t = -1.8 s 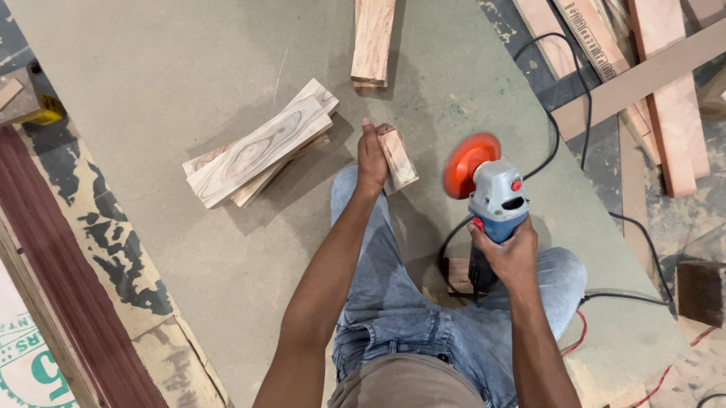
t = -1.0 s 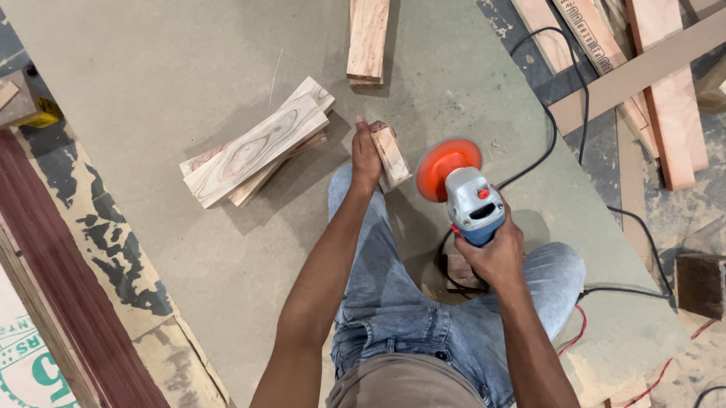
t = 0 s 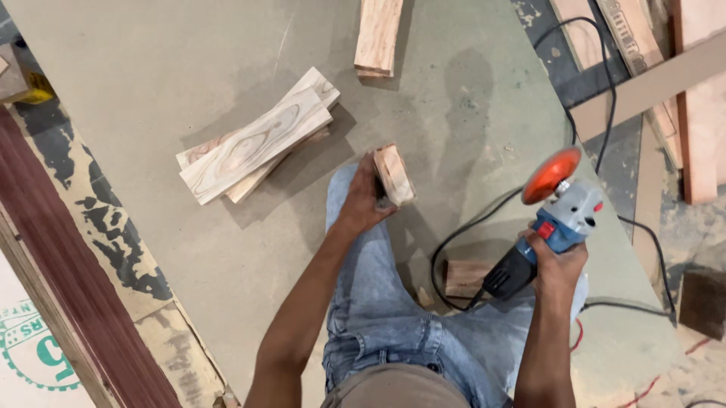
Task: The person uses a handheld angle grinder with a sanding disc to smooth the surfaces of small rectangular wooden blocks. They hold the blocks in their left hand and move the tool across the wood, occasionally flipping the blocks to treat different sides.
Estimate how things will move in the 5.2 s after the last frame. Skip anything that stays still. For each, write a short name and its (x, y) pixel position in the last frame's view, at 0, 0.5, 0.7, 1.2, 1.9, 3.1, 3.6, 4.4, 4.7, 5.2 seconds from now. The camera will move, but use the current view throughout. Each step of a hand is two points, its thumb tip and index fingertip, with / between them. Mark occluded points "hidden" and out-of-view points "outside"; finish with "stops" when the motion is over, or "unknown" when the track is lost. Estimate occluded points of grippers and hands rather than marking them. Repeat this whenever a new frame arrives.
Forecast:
blue angle grinder with orange sanding disc: (552, 230) (533, 212) (529, 196) (520, 194) (551, 235) (496, 201) (467, 197) (490, 198) (462, 198) (536, 196)
pinkish wooden block: (392, 178) (377, 6) outside (385, 7) stops
pale wooden block with oval grain: (256, 146) (256, 146) (256, 146) (257, 146) (390, 136) (404, 193) (390, 194) (401, 192) (386, 193) (414, 192)
left hand: (393, 207)/(369, 154) (399, 48)/(348, 29) (385, 29)/(342, 5) (309, 143)/(284, 98) (396, 149)/(391, 121) (407, 190)/(409, 162) stops
right hand: (530, 235)/(547, 218) (517, 214)/(530, 202) (515, 199)/(527, 188) (511, 193)/(513, 181) (573, 237)/(546, 217) (491, 240)/(532, 207) (471, 237)/(503, 199) (492, 241)/(525, 203) (470, 238)/(501, 198) (522, 234)/(567, 199)

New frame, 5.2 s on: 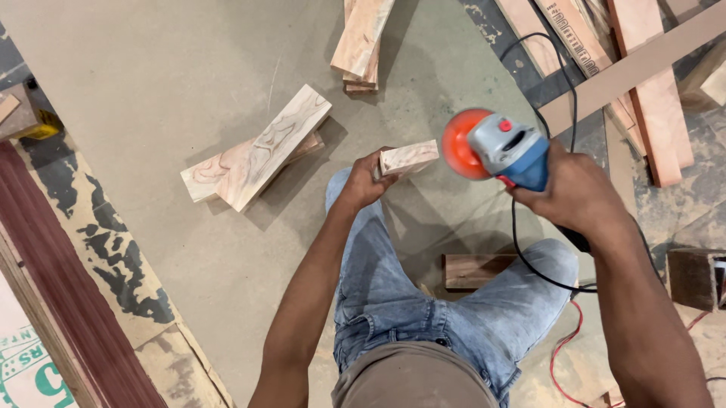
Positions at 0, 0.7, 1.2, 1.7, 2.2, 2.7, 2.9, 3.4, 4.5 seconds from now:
blue angle grinder with orange sanding disc: (516, 156) (490, 161) (480, 161) (563, 144) (490, 196) (433, 203) (429, 202) (456, 198) (437, 197)
pale wooden block with oval grain: (407, 161) (403, 161) (400, 162) (403, 158) (403, 156) (381, 164) (401, 157) (396, 154) (384, 158)
left hand: (398, 178)/(398, 153) (398, 177)/(398, 152) (398, 179)/(398, 154) (395, 174)/(393, 152) (396, 170)/(391, 153) (395, 174)/(397, 147) (396, 174)/(397, 149) (384, 174)/(390, 154) (390, 175)/(393, 147)
right hand: (510, 192)/(544, 156) (496, 198)/(524, 160) (487, 202)/(512, 161) (539, 147)/(549, 130) (462, 207)/(496, 189) (424, 226)/(458, 178) (422, 226)/(454, 177) (439, 217)/(479, 174) (430, 224)/(469, 173)

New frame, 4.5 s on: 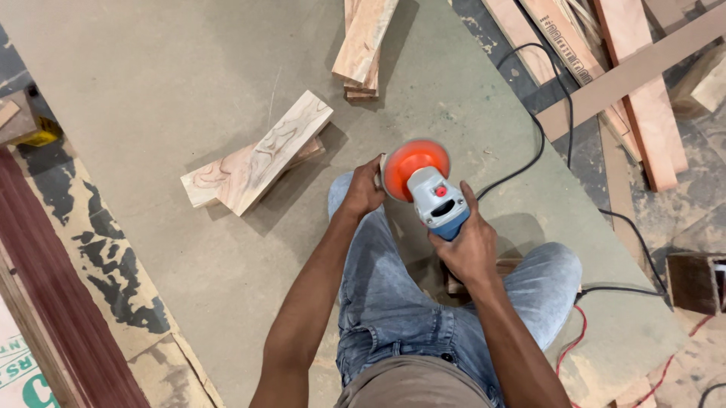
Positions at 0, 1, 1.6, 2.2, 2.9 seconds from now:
blue angle grinder with orange sanding disc: (438, 206) (469, 203) (449, 200) (478, 195) (477, 197)
pale wooden block with oval grain: (385, 170) (398, 167) (390, 166) (401, 163) (401, 162)
right hand: (431, 233)/(468, 182) (455, 225)/(494, 181) (441, 227)/(482, 176) (463, 216)/(505, 176) (462, 219)/(503, 175)

